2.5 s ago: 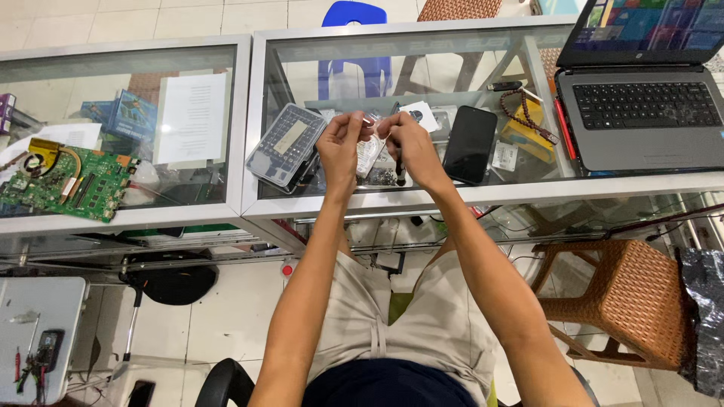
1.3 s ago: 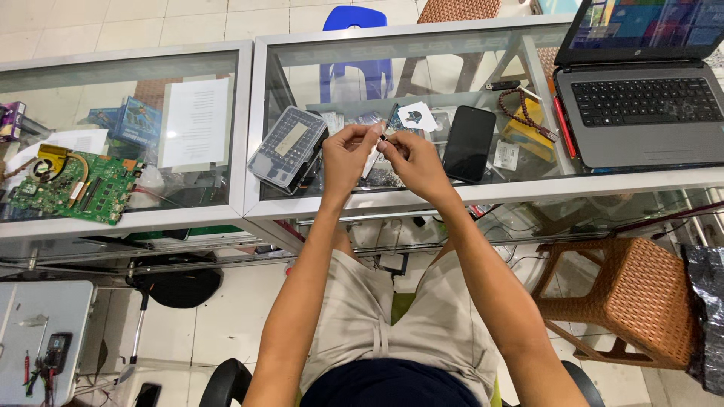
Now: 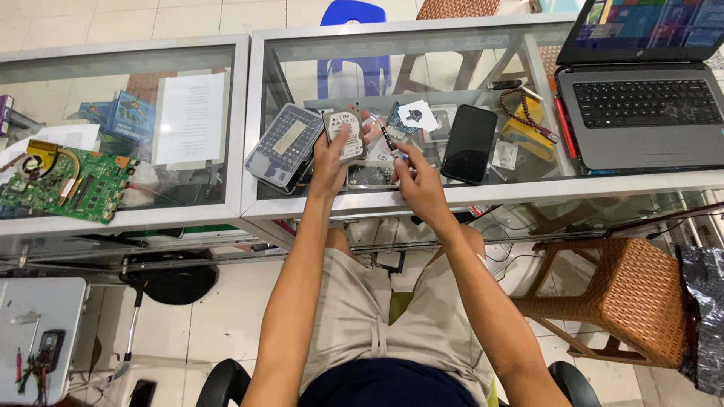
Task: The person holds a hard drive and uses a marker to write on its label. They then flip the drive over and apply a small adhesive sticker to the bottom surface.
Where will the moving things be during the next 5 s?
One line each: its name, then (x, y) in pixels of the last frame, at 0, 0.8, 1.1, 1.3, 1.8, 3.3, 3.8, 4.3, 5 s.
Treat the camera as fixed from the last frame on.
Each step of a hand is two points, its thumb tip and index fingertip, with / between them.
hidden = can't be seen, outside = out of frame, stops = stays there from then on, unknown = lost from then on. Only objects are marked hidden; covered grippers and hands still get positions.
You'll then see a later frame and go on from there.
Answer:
silver laptop hard drive: (344, 135) (346, 145) (347, 146) stops
left hand: (350, 129)/(355, 119) (324, 128)/(358, 122) (331, 128)/(355, 123) (337, 130)/(359, 125) (338, 130)/(361, 129) stops
right hand: (399, 165)/(393, 153) (389, 163)/(385, 148) (391, 161)/(385, 147) (401, 156)/(394, 146) (402, 148)/(402, 159) (395, 151)/(410, 149) (402, 141)/(413, 162) stops

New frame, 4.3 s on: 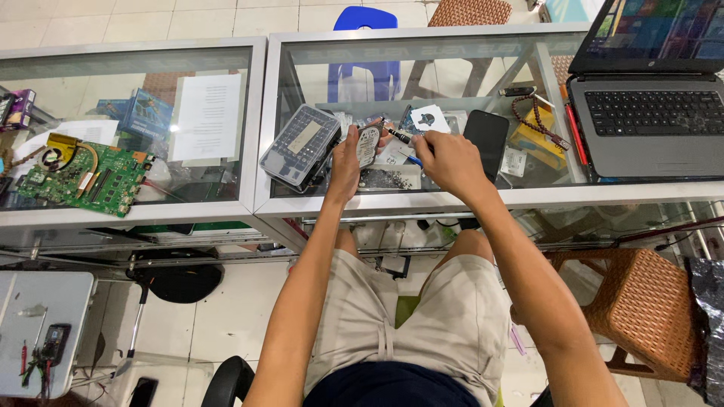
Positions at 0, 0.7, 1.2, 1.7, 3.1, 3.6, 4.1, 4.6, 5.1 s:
black and silver precision screwdriver: (419, 144) (418, 145) (419, 147) (424, 151) (423, 172) (420, 174) (457, 162) (446, 160) (440, 164)
left hand: (354, 128)/(381, 129) (352, 132)/(378, 132) (347, 129)/(372, 130) (363, 131)/(382, 132) (328, 128)/(373, 128) (329, 127)/(374, 129) (331, 129)/(374, 130) (332, 130)/(372, 127) (334, 135)/(368, 126)
right hand: (416, 145)/(426, 162) (417, 142)/(424, 162) (418, 151)/(426, 156) (404, 148)/(407, 150) (407, 133)/(401, 140) (418, 131)/(408, 133) (424, 122)/(421, 129) (414, 145)/(420, 147) (412, 139)/(418, 146)

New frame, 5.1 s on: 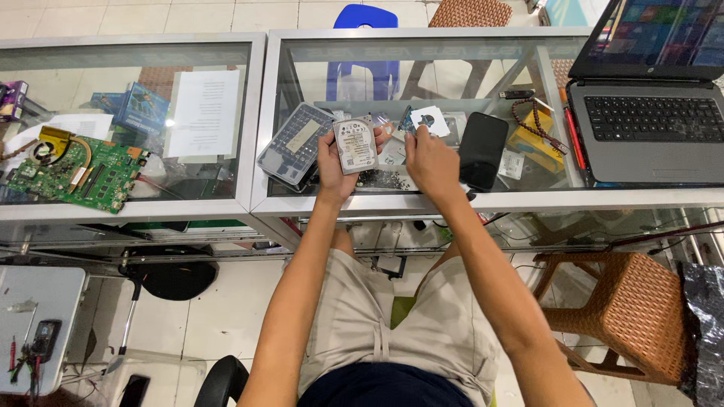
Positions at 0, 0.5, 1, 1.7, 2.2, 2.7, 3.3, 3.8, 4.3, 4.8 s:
silver laptop hard drive: (355, 145) (361, 143) (361, 143) (364, 147) (364, 147) stops
black and silver precision screwdriver: (439, 164) (409, 163) (410, 155) (393, 159) (389, 157) (403, 152) (406, 156) stops
left hand: (332, 133)/(367, 124) (340, 130)/(369, 122) (343, 131)/(369, 118) (346, 129)/(374, 121) (348, 130)/(376, 122) (358, 132)/(378, 120) (366, 131)/(384, 129) stops
right hand: (411, 139)/(417, 146) (394, 153)/(392, 148) (403, 157)/(401, 151) (388, 165)/(383, 149) (386, 163)/(380, 151) (401, 162)/(392, 154) (404, 160)/(407, 168) (405, 159)/(419, 166) (402, 167)/(416, 157) (408, 149)/(418, 169)

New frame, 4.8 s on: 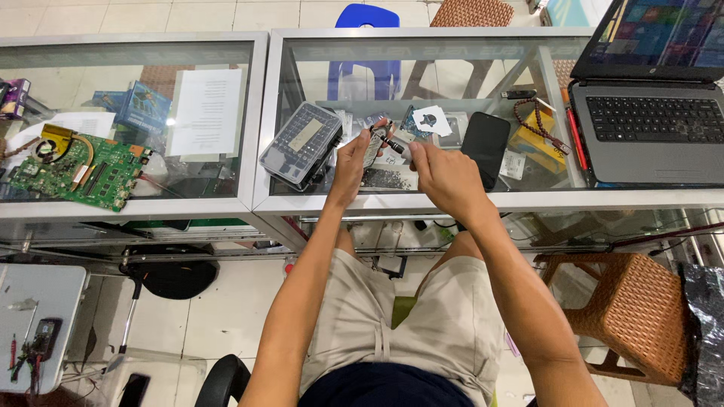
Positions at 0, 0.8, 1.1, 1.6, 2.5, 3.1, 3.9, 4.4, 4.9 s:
black and silver precision screwdriver: (412, 157) (412, 157) (413, 161) (414, 158) (419, 160) (421, 168) (422, 173) (412, 149) (410, 143)
left hand: (367, 134)/(382, 130) (366, 134)/(380, 126) (368, 132)/(382, 124) (372, 138)/(384, 123) (380, 142)/(390, 129) (344, 133)/(381, 131) (337, 128)/(381, 128) (345, 127)/(384, 129) (351, 126)/(383, 130)
right hand: (412, 151)/(421, 171) (411, 160)/(417, 167) (404, 168)/(415, 158) (409, 169)/(417, 159) (421, 162)/(415, 166) (412, 172)/(421, 165) (415, 173)/(410, 174) (395, 147)/(399, 146) (396, 147)/(401, 146)

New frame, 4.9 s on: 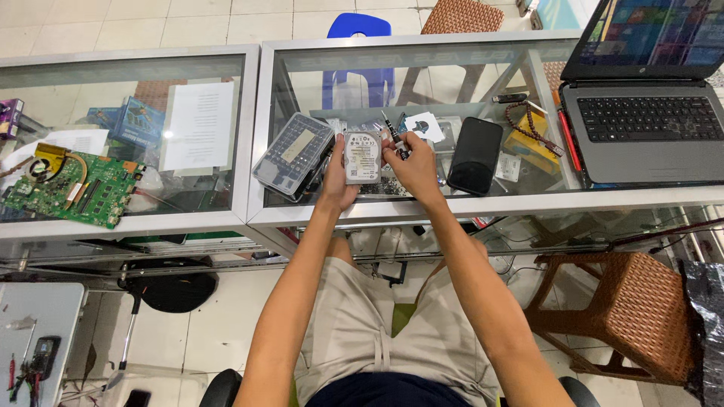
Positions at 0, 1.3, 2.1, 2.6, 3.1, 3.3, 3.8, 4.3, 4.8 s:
black and silver precision screwdriver: (403, 150) (413, 169) (404, 185) stops
left hand: (344, 135)/(375, 138) (323, 139)/(362, 137) (327, 139)/(364, 139) (327, 141)/(364, 140) (336, 144)/(369, 141) stops
right hand: (389, 155)/(394, 154) (412, 179)/(408, 164) (402, 192)/(398, 182) (403, 193)/(398, 184) (407, 191)/(402, 182) (404, 187)/(399, 183) (403, 181)/(397, 199) (398, 187)/(405, 184) (399, 181)/(411, 184)

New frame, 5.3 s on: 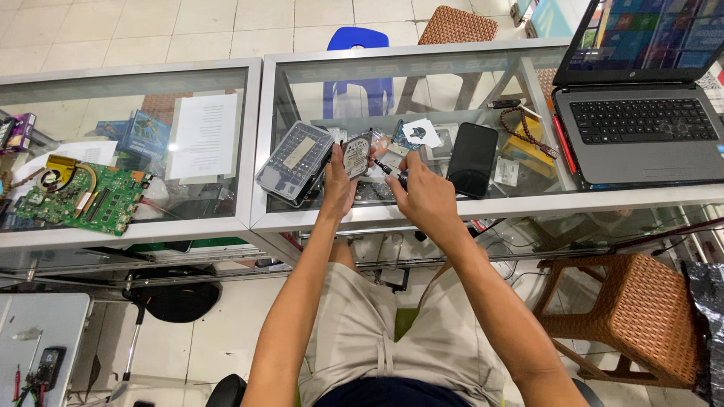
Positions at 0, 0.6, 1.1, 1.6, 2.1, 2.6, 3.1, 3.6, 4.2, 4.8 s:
black and silver precision screwdriver: (405, 183) (409, 182) (409, 182) (410, 183) (412, 185) (417, 182) (416, 185) (428, 173) (429, 173) (391, 190)
left hand: (336, 152)/(367, 149) (339, 152)/(368, 151) (340, 151)/(371, 151) (339, 152)/(372, 153) (341, 152)/(372, 151) (337, 149)/(370, 148) (321, 146)/(371, 146) (334, 140)/(377, 145) stops
right hand: (391, 184)/(405, 178) (396, 186)/(411, 181) (398, 180)/(411, 180) (405, 178)/(411, 195) (399, 187)/(411, 185) (408, 184)/(412, 190) (410, 185)/(410, 191) (429, 176)/(425, 183) (429, 174)/(424, 180) (387, 195)/(386, 188)

